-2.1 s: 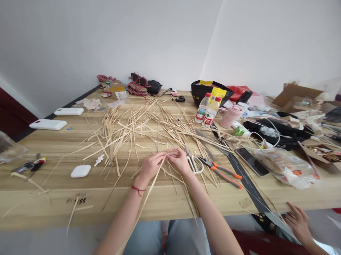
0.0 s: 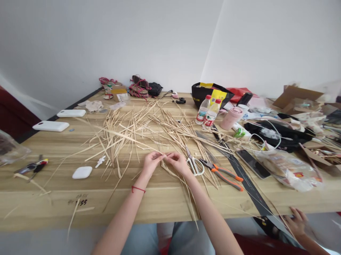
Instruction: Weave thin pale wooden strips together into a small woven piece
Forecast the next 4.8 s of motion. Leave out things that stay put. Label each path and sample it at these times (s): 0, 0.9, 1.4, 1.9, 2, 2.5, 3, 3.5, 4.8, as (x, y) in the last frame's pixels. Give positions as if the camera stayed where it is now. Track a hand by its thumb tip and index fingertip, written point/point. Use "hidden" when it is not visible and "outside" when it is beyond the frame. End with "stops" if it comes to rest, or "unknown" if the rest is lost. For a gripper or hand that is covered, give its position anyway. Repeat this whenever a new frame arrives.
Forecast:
long pale wooden strip: (131, 139) (85, 146) (99, 121) (100, 111) (95, 113) (94, 166) (94, 188) (121, 199) (129, 200)
right hand: (166, 158)/(166, 159) (169, 155)/(167, 153) (169, 154)/(169, 151) (167, 156)/(166, 158) (167, 157)/(166, 158) (166, 157)/(166, 159) (166, 158)/(164, 158) (182, 165)/(179, 166) (227, 198)/(221, 196)

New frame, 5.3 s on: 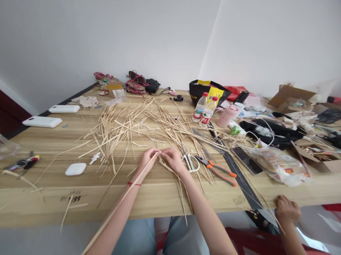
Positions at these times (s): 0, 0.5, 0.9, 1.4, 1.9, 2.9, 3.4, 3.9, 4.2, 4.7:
long pale wooden strip: (124, 196) (115, 195) (105, 196) (116, 198) (117, 199) (120, 197) (124, 197) (116, 196) (116, 197) (120, 198)

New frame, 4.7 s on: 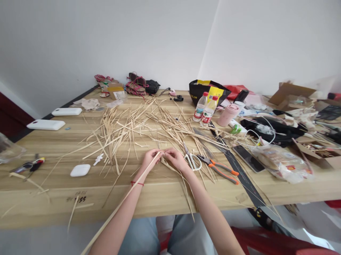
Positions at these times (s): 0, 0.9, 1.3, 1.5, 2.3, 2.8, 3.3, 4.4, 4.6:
long pale wooden strip: (125, 198) (120, 197) (102, 195) (109, 196) (98, 194) (97, 192) (99, 193) (101, 193) (105, 195)

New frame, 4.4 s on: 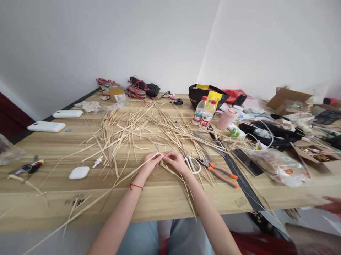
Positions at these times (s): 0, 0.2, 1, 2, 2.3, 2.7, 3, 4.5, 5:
long pale wooden strip: (100, 196) (104, 198) (131, 202) (128, 195) (118, 198) (113, 198) (111, 200) (120, 193) (130, 184)
left hand: (164, 156)/(163, 161) (164, 157)/(164, 160) (164, 159)/(166, 158) (163, 155)/(161, 154) (163, 156)/(161, 157) (164, 157)/(162, 156) (164, 158)/(162, 156) (164, 155)/(164, 156) (164, 154)/(164, 153)

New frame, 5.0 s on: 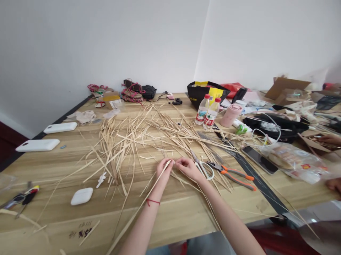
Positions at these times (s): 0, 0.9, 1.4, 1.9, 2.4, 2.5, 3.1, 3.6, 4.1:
long pale wooden strip: (143, 203) (146, 200) (147, 205) (140, 207) (133, 211) (133, 212) (133, 213) (132, 214) (130, 216)

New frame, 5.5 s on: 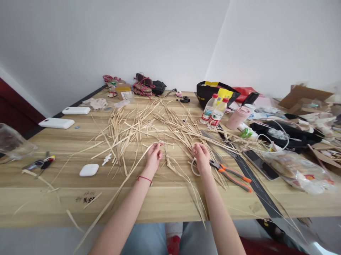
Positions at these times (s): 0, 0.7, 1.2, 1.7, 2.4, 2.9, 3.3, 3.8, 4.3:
long pale wooden strip: (120, 188) (129, 191) (127, 192) (129, 190) (130, 189) (129, 189) stops
left hand: (161, 145)/(160, 147) (174, 154)/(175, 155) (175, 155)/(175, 158) (175, 155)/(174, 157) (174, 155)/(173, 156) (174, 152)/(170, 155) (173, 152)/(170, 155) (173, 152)/(170, 155) (174, 153)/(174, 154)
right hand: (198, 145)/(196, 147) (175, 157)/(176, 157) (176, 157)/(176, 160) (175, 157)/(174, 158) (175, 160)/(175, 162) (175, 162)/(175, 163) (174, 161)/(174, 162) stops

